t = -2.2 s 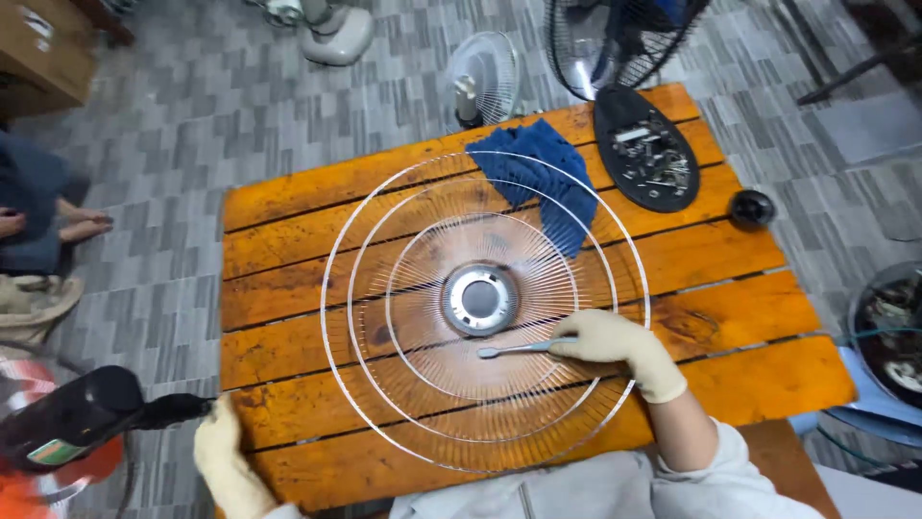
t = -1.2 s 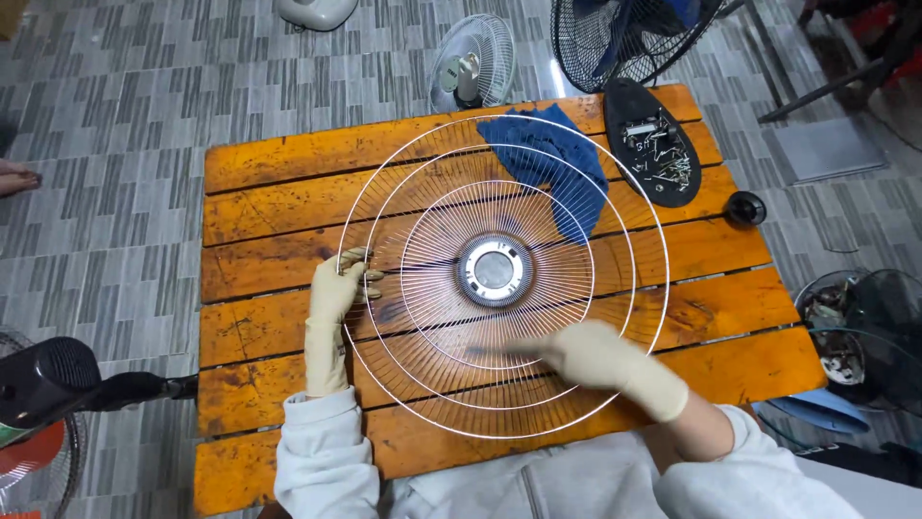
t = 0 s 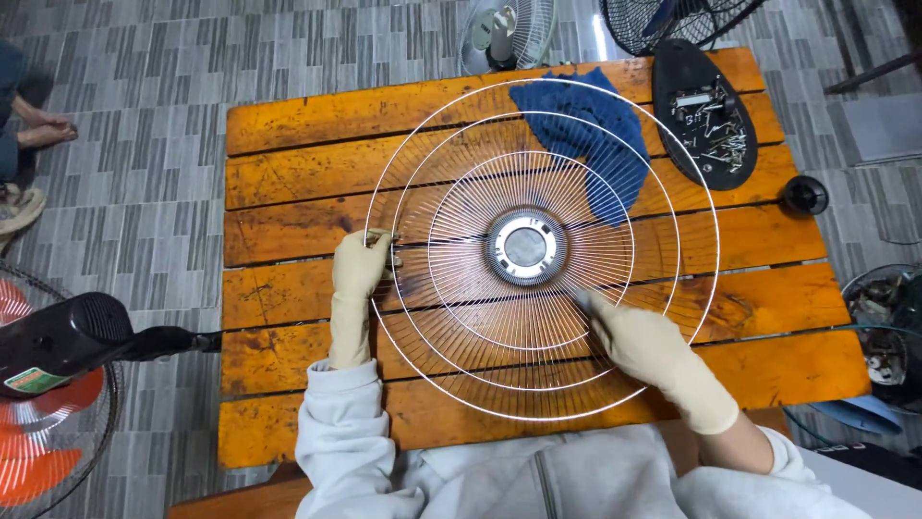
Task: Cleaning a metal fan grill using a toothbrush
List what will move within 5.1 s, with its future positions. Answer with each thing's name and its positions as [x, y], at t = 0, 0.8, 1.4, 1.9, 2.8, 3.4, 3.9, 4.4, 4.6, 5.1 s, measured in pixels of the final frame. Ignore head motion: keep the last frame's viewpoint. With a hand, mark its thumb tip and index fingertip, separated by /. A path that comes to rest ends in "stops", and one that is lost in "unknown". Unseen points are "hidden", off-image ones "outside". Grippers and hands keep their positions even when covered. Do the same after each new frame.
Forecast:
grey-blue toothbrush: [594, 313] [578, 299] [538, 358] [551, 332] [565, 312] [558, 327] [556, 327] [566, 315] [548, 349] [548, 352]
left hand: [397, 238]/[397, 240] [395, 259]/[393, 249] [443, 288]/[415, 230] [442, 287]/[417, 235] stops
right hand: [590, 323]/[584, 306] [603, 325]/[577, 286] [566, 372]/[536, 353] [575, 347]/[544, 324] [595, 329]/[562, 304] [582, 343]/[549, 318] [579, 342]/[548, 319] [590, 332]/[562, 308] [575, 362]/[543, 344] [573, 364]/[547, 349]

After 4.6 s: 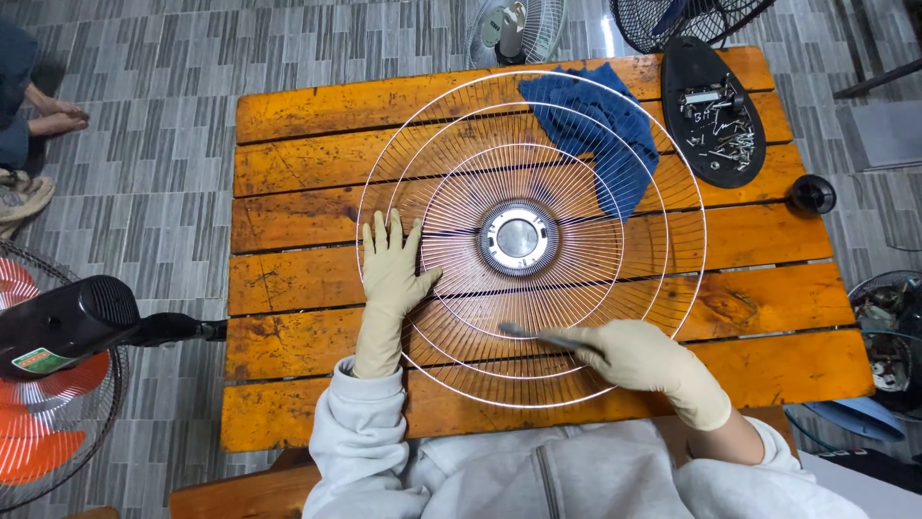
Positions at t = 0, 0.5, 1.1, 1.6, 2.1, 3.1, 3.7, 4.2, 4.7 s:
round metal fan grill: [519, 238] [518, 239] [511, 234] [517, 241] [523, 264] stops
grey-blue toothbrush: [550, 339] [550, 341] [560, 302] [511, 337] [552, 350] [571, 342] [571, 351] [561, 353] [522, 347]
left hand: [442, 271]/[419, 221] [442, 272]/[419, 222] [433, 263]/[411, 221] [484, 342]/[451, 296] [437, 295]/[420, 261] [434, 294]/[417, 263] [434, 295]/[420, 263] [425, 286]/[423, 262] [494, 358]/[474, 309]
right hand: [577, 352]/[545, 333] [574, 354]/[549, 339] [581, 317]/[554, 296] [537, 361]/[530, 353] [569, 352]/[560, 348] [595, 344]/[592, 342] [587, 353]/[588, 352] [580, 354]/[581, 353] [540, 351]/[543, 349]

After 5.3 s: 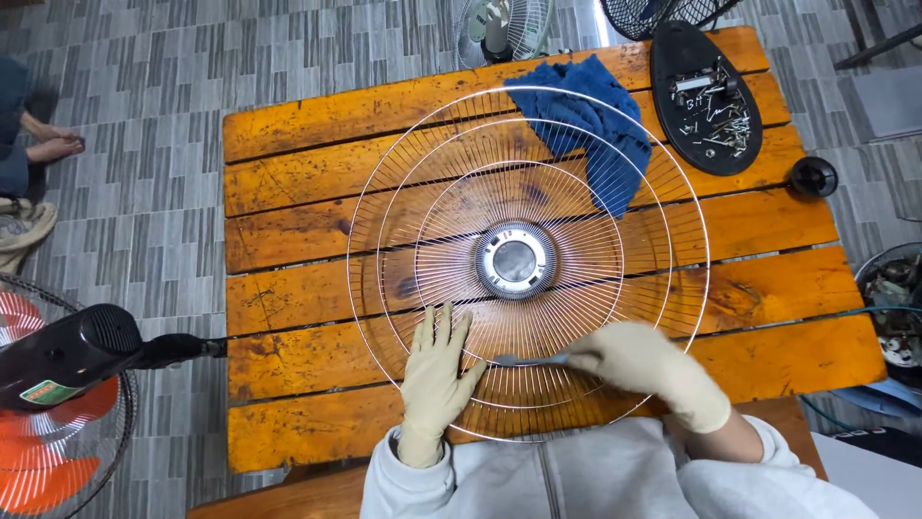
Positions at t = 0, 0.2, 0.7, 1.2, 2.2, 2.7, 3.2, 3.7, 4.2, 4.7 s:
round metal fan grill: [516, 261] [512, 256] [516, 258] [516, 258] [487, 254] [503, 257] [503, 254] [507, 263] stops
grey-blue toothbrush: [546, 359] [567, 322] [554, 353] [581, 309] [508, 310] [527, 365] [563, 294] [526, 323] [564, 353] [578, 335]
left hand: [487, 360]/[469, 311] [491, 358]/[469, 309] [487, 356]/[469, 311] [487, 357]/[469, 311] [504, 396]/[496, 342] [459, 343]/[428, 306] [459, 341]/[435, 304] [508, 389]/[482, 328] [479, 366]/[452, 318] [473, 355]/[446, 314]
right hand: [569, 361]/[559, 357] [584, 330]/[587, 330] [573, 354]/[567, 353] [604, 314]/[608, 314] [521, 313]/[533, 316] [546, 364]/[567, 375] [589, 299]/[592, 301] [545, 336]/[549, 336] [583, 348]/[581, 343] [577, 337]/[600, 338]

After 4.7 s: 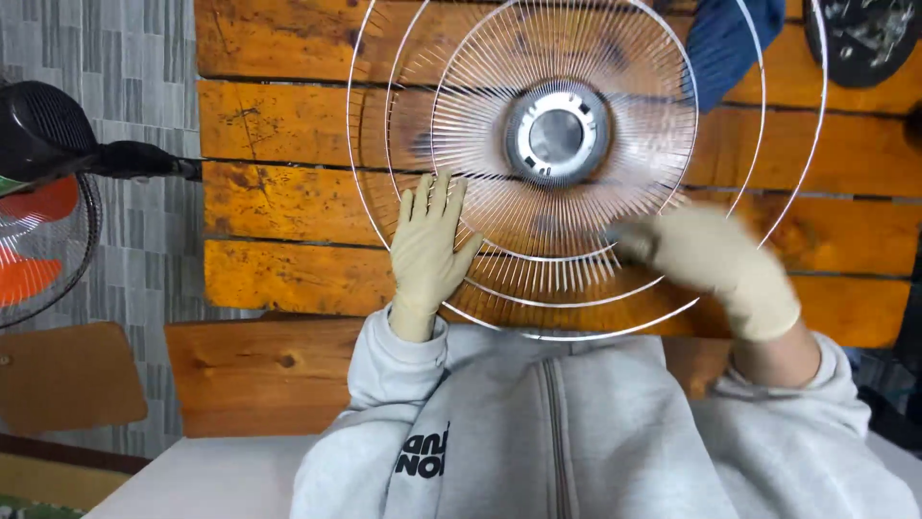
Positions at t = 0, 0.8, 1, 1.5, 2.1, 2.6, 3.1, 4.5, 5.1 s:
round metal fan grill: [558, 134] [534, 141] [532, 139] [545, 143] [546, 144] [545, 142] [547, 141] [538, 151] [543, 145]
grey-blue toothbrush: [608, 235] [570, 201] [585, 224] [578, 258] [610, 249] [614, 251] [641, 200] [580, 231] [609, 216]
left hand: [483, 233]/[462, 180] [490, 256]/[478, 200] [493, 254]/[482, 198] [493, 252]/[489, 195] [489, 248]/[490, 194] [492, 248]/[490, 193] [484, 236]/[483, 186] [464, 252]/[463, 197] [462, 229]/[459, 183]
right hand: [609, 238]/[630, 244] [600, 205]/[607, 201] [600, 229]/[601, 236] [601, 261]/[614, 263] [648, 251]/[652, 257] [639, 257]/[649, 260] [664, 201]/[683, 209] [592, 238]/[607, 242] [637, 222]/[635, 228]

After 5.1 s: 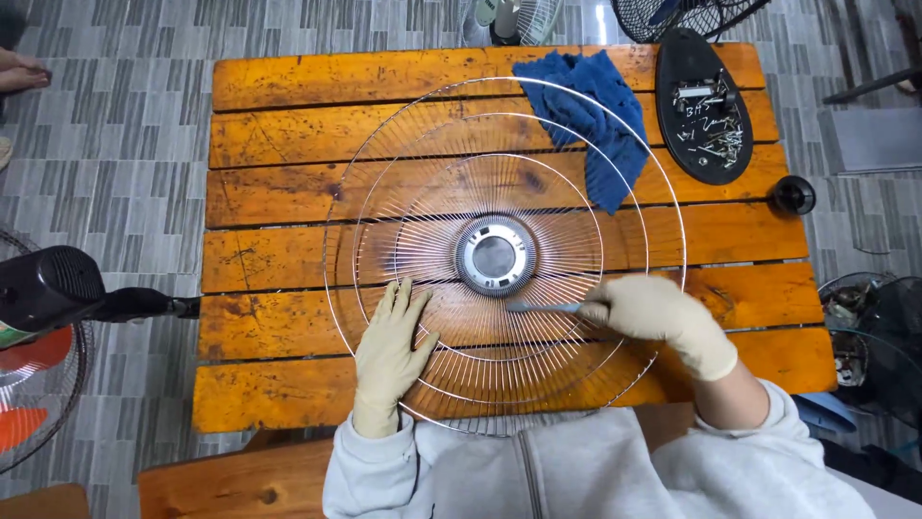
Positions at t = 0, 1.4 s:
grey-blue toothbrush: [559, 307] [530, 354]
left hand: [437, 333]/[431, 294] [463, 335]/[448, 286]
right hand: [581, 309]/[583, 314] [548, 356]/[565, 362]

